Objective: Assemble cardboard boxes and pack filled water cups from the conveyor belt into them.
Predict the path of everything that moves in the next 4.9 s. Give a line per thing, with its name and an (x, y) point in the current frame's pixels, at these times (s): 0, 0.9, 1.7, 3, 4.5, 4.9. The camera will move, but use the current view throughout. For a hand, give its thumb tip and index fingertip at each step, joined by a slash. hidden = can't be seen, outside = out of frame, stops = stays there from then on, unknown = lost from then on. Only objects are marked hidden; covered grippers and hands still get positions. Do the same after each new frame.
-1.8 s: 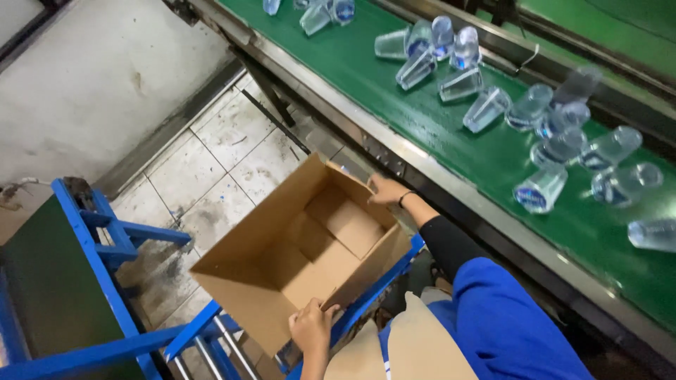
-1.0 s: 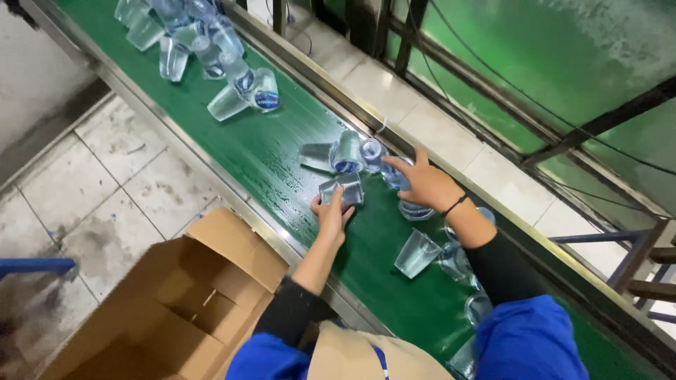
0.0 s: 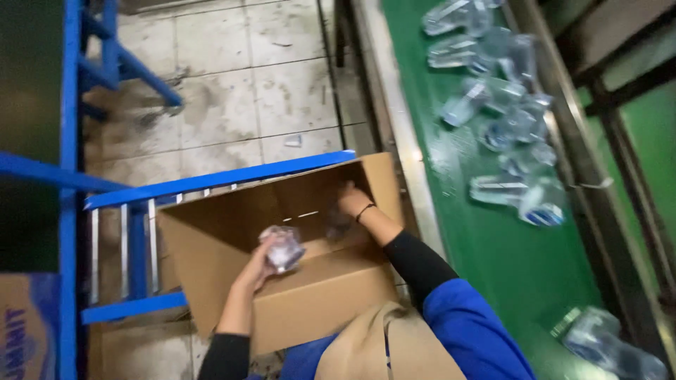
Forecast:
bunch of clear water cups: (282, 249) (358, 231) hidden hidden hidden hidden
bunch of clear water cups: (338, 220) (344, 190) (344, 190) hidden hidden hidden
bunch of clear water cups: hidden (498, 123) (540, 227) (349, 200) hidden hidden
bunch of clear water cups: hidden hidden (620, 309) (317, 174) hidden hidden
bunch of clear water cups: hidden hidden hidden hidden (256, 257) (299, 234)
bunch of clear water cups: hidden hidden hidden (545, 247) (305, 178) (304, 170)
left hand: (277, 229)/(281, 236) (356, 223)/(348, 229) (513, 244)/(508, 219) (361, 198)/(342, 174) (246, 239)/(259, 239) (302, 230)/(295, 232)
right hand: (331, 216)/(337, 194) (395, 221)/(404, 212) (576, 293)/(587, 270) (474, 211)/(491, 221) (288, 203)/(282, 193) (290, 196)/(291, 197)

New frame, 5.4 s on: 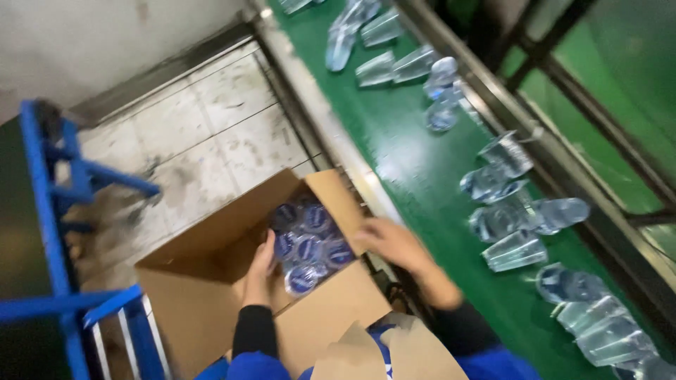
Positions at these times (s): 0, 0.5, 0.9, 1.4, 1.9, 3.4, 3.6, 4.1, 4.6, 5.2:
bunch of clear water cups: (443, 95) (507, 145) (415, 252) (239, 311) (266, 287) hidden hidden hidden hidden hidden
bunch of clear water cups: (494, 203) (551, 258) (497, 239) (272, 254) (280, 247) hidden hidden hidden hidden hidden
bunch of clear water cups: hidden hidden hidden hidden hidden (460, 158) (463, 180) (429, 279) (242, 331) (261, 298)
bunch of clear water cups: hidden hidden hidden hidden hidden (530, 313) (623, 334) (400, 196) (245, 271) (235, 268)
left hand: (276, 228)/(278, 243) (518, 172)/(498, 143) (398, 247)/(419, 243) (232, 298)/(251, 293) (272, 268)/(267, 277) (448, 163)/(476, 154) (456, 189)/(486, 187) (429, 293)/(438, 270) (224, 314)/(243, 307) (265, 290)/(259, 291)
right hand: (357, 235)/(363, 223) (545, 259)/(562, 228) (501, 256)/(501, 235) (275, 275)/(258, 265) (276, 228)/(274, 223) (535, 314)/(533, 283) (636, 347)/(637, 316) (419, 192)/(412, 174) (238, 280)/(221, 268) (230, 271)/(238, 262)

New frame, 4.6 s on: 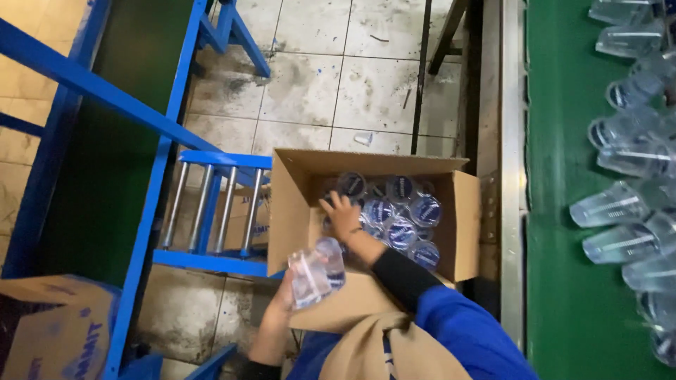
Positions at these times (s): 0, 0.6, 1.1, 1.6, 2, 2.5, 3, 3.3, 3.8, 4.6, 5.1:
bunch of clear water cups: (316, 272) (339, 251) (334, 265) hidden hidden hidden hidden hidden hidden hidden hidden
bunch of clear water cups: hidden hidden hidden outside outside (308, 336) (294, 247) (307, 252) (333, 262) (368, 279) hidden
bunch of clear water cups: hidden hidden (664, 347) outside outside (312, 235) (307, 201) (327, 211) (327, 211) (327, 211) hidden
bunch of clear water cups: hidden hidden hidden hidden hidden hidden hidden hidden hidden (627, 323) (392, 287)
bunch of clear water cups: hidden hidden hidden hidden hidden hidden hidden hidden (667, 354) outside (424, 218)
left hand: (312, 248)/(323, 249) (350, 248)/(337, 242) (350, 219)/(328, 211) outside (605, 340)/(639, 340) (317, 297)/(334, 299) (326, 254)/(317, 225) (309, 237)/(302, 228) (354, 245)/(336, 236) (612, 355)/(594, 323) (394, 277)/(415, 286)
right hand: (329, 221)/(320, 200) (330, 209)/(337, 204) (580, 350)/(592, 331) outside outside (320, 260)/(328, 234) (309, 213)/(312, 193) (356, 214)/(356, 202) (620, 367)/(615, 348) outside (417, 250)/(420, 227)

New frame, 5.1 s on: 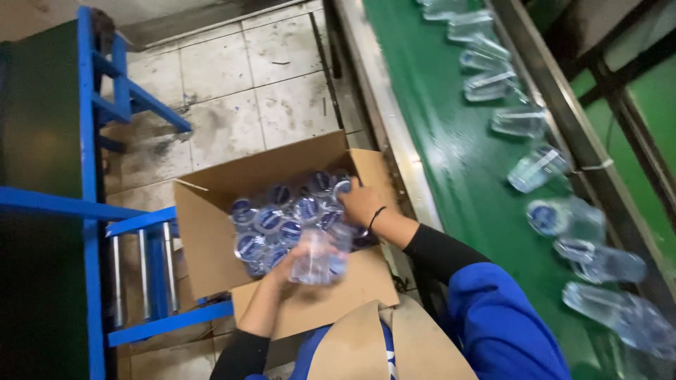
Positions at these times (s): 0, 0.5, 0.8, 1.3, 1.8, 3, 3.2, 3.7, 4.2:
bunch of clear water cups: (319, 256) (344, 213) hidden hidden hidden hidden hidden hidden hidden
bunch of clear water cups: (342, 192) (339, 171) (339, 171) (339, 171) (339, 171) hidden hidden hidden hidden
bunch of clear water cups: hidden hidden hidden (583, 227) (350, 275) (334, 245) (330, 252) hidden hidden
bunch of clear water cups: hidden hidden (609, 286) (615, 288) (531, 194) (317, 196) (319, 203) hidden hidden
bunch of clear water cups: hidden hidden hidden hidden hidden (536, 142) (536, 142) (536, 142) (644, 288)
bunch of clear water cups: hidden hidden hidden hidden hidden hidden hidden (605, 328) outside
left hand: (313, 246)/(342, 248) (352, 211)/(316, 192) (480, 181)/(488, 173) (573, 248)/(547, 221) (337, 255)/(357, 261) (346, 235)/(327, 234) (326, 212)/(300, 199) (566, 278)/(553, 238) (605, 267)/(592, 272)
right hand: (343, 221)/(340, 200) (371, 188)/(379, 167) (579, 282)/(634, 307) (599, 289)/(598, 291) (533, 188)/(567, 154) (319, 198)/(319, 183) (352, 221)/(352, 202) (585, 325)/(613, 321) (674, 379)/outside

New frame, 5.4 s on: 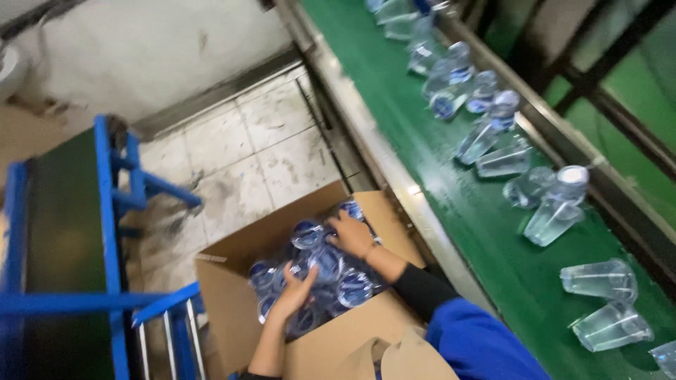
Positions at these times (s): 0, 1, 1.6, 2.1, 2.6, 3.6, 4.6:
bunch of clear water cups: hidden (563, 279) (292, 340) (297, 294) (306, 305) hidden hidden
bunch of clear water cups: hidden outside (295, 251) (298, 252) (295, 262) hidden hidden
bunch of clear water cups: hidden hidden hidden hidden hidden (554, 228) outside
bunch of clear water cups: hidden hidden hidden hidden hidden outside (272, 294)
left hand: (312, 264)/(291, 262) (550, 296)/(558, 275) (278, 339)/(294, 331) (306, 295)/(292, 283) (310, 289)/(294, 290) (574, 225)/(527, 212) outside/(291, 369)
right hand: (329, 234)/(331, 220) (668, 270)/outside (297, 292)/(283, 267) (282, 257)/(281, 246) (278, 265)/(279, 256) outside (262, 314)/(250, 290)

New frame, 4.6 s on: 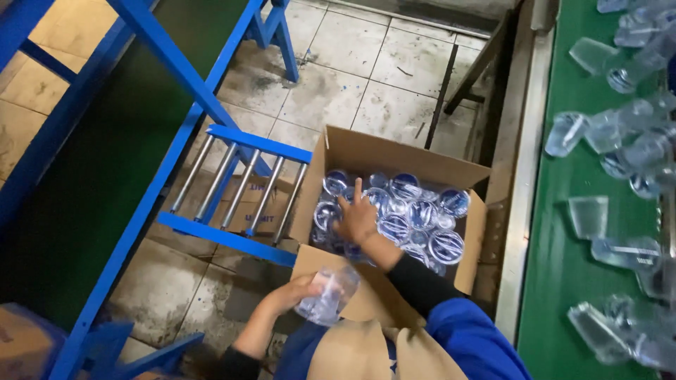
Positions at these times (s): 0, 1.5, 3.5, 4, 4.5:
open cardboard box: (389, 220) (389, 220) (389, 220) (374, 223) (272, 174)
left hand: (326, 288)/(336, 284) (479, 291)/(495, 281) (280, 231)/(285, 233) (277, 203)/(267, 215) (156, 147)/(135, 134)
right hand: (335, 224)/(339, 198) outside (349, 305)/(345, 305) unknown

